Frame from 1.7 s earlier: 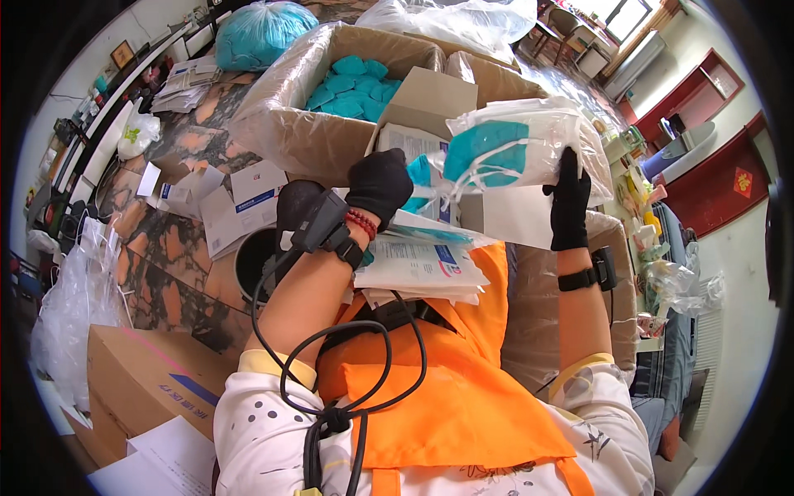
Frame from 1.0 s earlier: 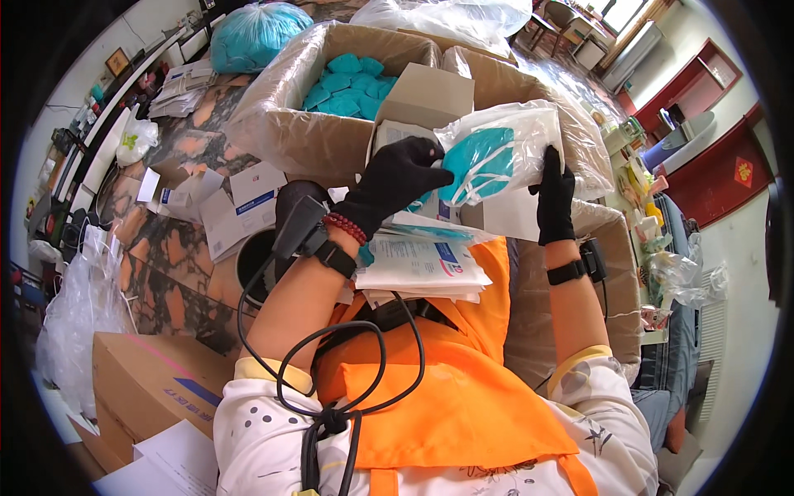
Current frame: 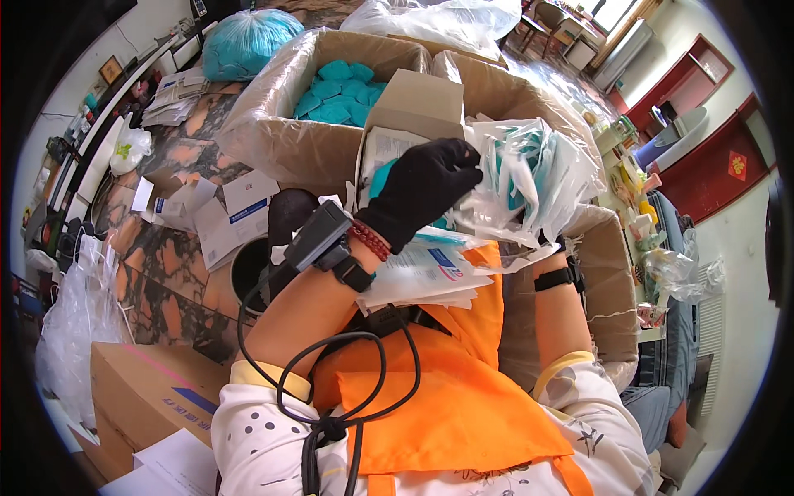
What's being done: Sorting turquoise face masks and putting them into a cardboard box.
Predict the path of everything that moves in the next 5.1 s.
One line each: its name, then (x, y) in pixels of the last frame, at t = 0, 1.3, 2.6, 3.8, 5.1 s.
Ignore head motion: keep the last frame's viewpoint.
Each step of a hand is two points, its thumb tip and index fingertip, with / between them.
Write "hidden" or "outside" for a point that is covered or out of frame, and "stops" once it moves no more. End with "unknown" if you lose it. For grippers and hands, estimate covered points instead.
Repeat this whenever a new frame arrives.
bunch of white plastic mask wrappers: (524, 184) (513, 174) (524, 178) (500, 193) (507, 160)
turquoise face mask: hidden hidden hidden (493, 160) (460, 140)
left hand: (470, 175)/(467, 165) (460, 173)/(458, 160) (503, 210)/(500, 192) (480, 191)/(466, 172) (445, 166)/(438, 173)

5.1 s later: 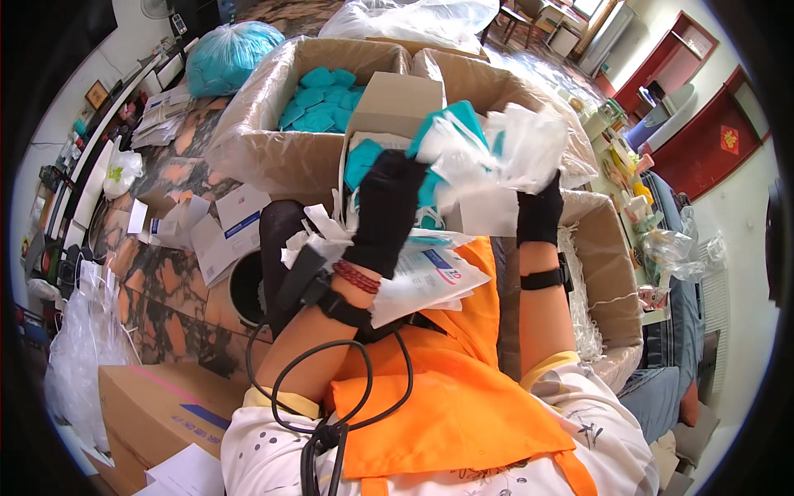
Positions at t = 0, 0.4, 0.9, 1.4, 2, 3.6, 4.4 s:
bunch of white plastic mask wrappers: (499, 155) (524, 173) (491, 181) (476, 181) (456, 179) (483, 127) (483, 127)
left hand: (431, 166)/(425, 173) (439, 168)/(431, 156) (460, 205)/(461, 187) (454, 212)/(457, 189) (434, 202)/(437, 192) (413, 316)/(442, 237) (414, 270)/(432, 227)
right hand: (537, 184)/(555, 164) (536, 172)/(537, 155) (522, 182)/(515, 165) (517, 179)/(505, 166) (483, 190)/(471, 179) (533, 129)/(528, 132) (454, 279)/(463, 244)

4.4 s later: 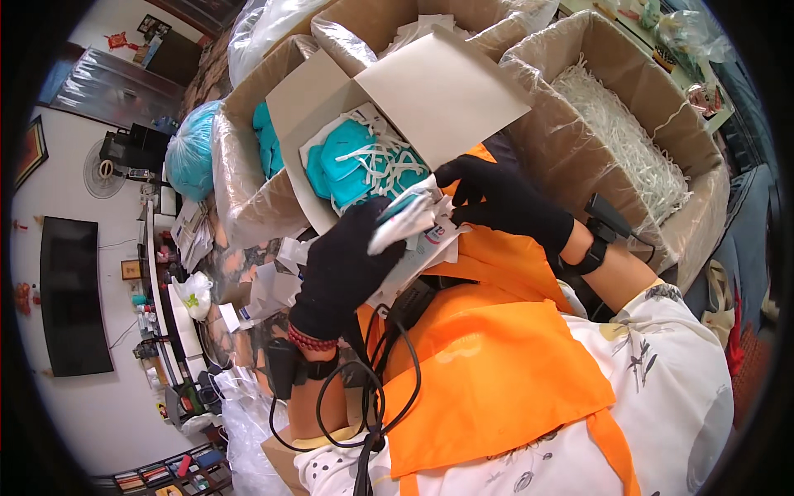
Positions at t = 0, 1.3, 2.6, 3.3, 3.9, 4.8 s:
bunch of white plastic mask wrappers: (412, 216) (358, 148) (372, 129) (376, 100) (397, 60) (395, 70)
turquoise face mask: hidden hidden (343, 167) (353, 170) (333, 164) (332, 182)
turquoise face mask: hidden hidden hidden hidden (386, 76) (414, 82)
left hand: (399, 251)/(384, 203) (339, 151)/(329, 134) (271, 181)/(291, 160) (341, 160)/(335, 143) (357, 160)/(353, 147) (347, 138)/(342, 129)
right hand: (454, 223)/(438, 184) (364, 145)/(368, 117) (385, 87)/(395, 85) (405, 39)/(420, 34) (422, 10)/(435, 16) (454, 31)/(460, 29)

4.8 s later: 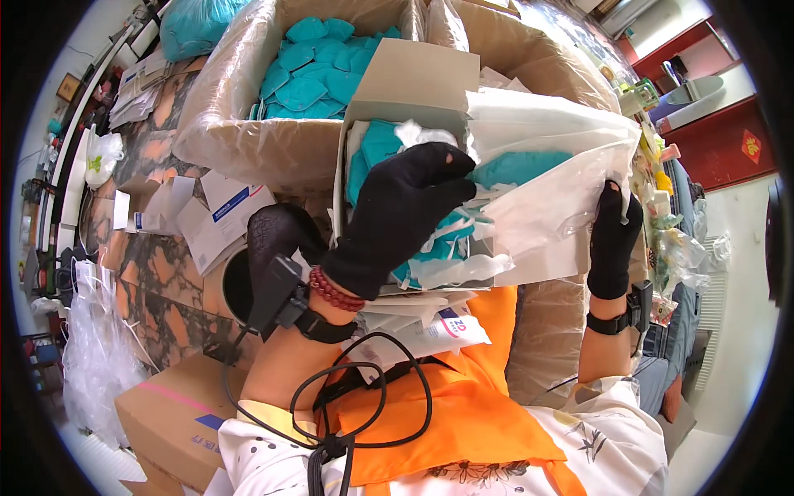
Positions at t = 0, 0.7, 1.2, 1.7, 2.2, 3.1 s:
bunch of white plastic mask wrappers: (546, 174) (548, 168) (555, 166) (583, 224) (542, 206) (564, 215)
turquoise face mask: (519, 170) (520, 165) (478, 161) (427, 165) hidden hidden
turquoise face mask: hidden hidden (577, 105) (551, 171) (486, 188) (485, 192)
left hand: (462, 192)/(463, 176) (463, 195)/(472, 168) (440, 187)/(433, 183) (410, 158)/(398, 136) (459, 205)/(466, 175) (491, 215)/(488, 196)
right hand: (599, 186)/(598, 183) (596, 184)/(600, 169) (597, 194)/(592, 193) (572, 213)/(571, 188) (526, 199)/(515, 180) (534, 199)/(518, 183)

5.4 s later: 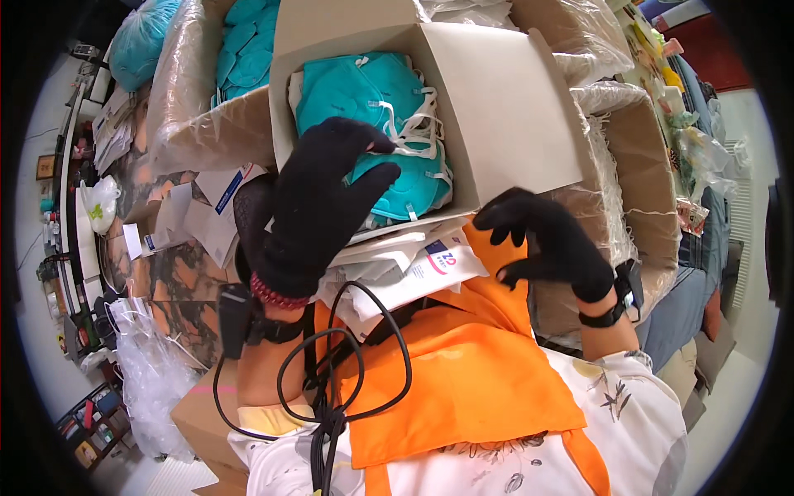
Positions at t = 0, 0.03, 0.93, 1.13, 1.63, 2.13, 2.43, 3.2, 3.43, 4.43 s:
bunch of white plastic mask wrappers: (416, 267) (416, 267) (415, 275) (420, 274) (411, 280) (377, 239) (409, 218) (410, 141) (407, 151) (410, 148)
left hand: (388, 179)/(384, 150) (381, 183)/(374, 160) (386, 277)/(389, 247) (393, 275)/(397, 249) (350, 282)/(355, 263) (292, 238)/(269, 225) (323, 161)/(330, 150) (391, 186)/(353, 89) (334, 128)/(330, 83) (343, 83)/(377, 77)
right hand: (501, 269)/(486, 225) (494, 277)/(480, 232) (457, 299)/(441, 281) (460, 305)/(445, 282) (470, 316)/(448, 274) (465, 283)/(453, 218) (442, 245)/(433, 176) (440, 160)/(455, 68) (463, 193)/(469, 82) (466, 122)/(470, 94)

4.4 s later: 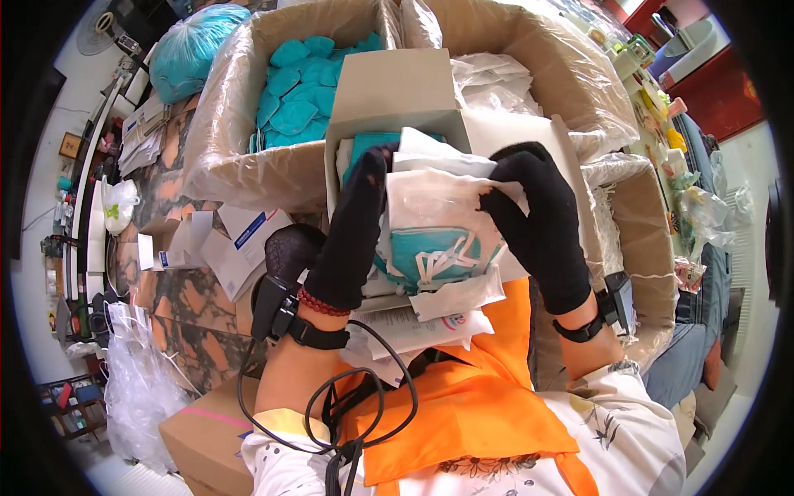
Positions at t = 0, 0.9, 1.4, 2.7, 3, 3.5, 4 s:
bunch of white plastic mask wrappers: (444, 223) (442, 244) (500, 175) (520, 187) (506, 195) (495, 192) (490, 198)
turquoise face mask: hidden hidden hidden (504, 158) (481, 174) (484, 162) (474, 171)
left hand: (395, 161)/(421, 157) (391, 166)/(434, 182) (356, 170)/(356, 146) (437, 195)/(441, 175) (453, 210)/(443, 192) (447, 212)/(448, 176) (441, 211)/(440, 191)
right hand: (491, 204)/(497, 181) (482, 264)/(496, 249) (574, 174)/(579, 179) (555, 188)/(571, 148) (561, 194)/(563, 156) (548, 193)/(547, 160) (545, 194)/(546, 166)

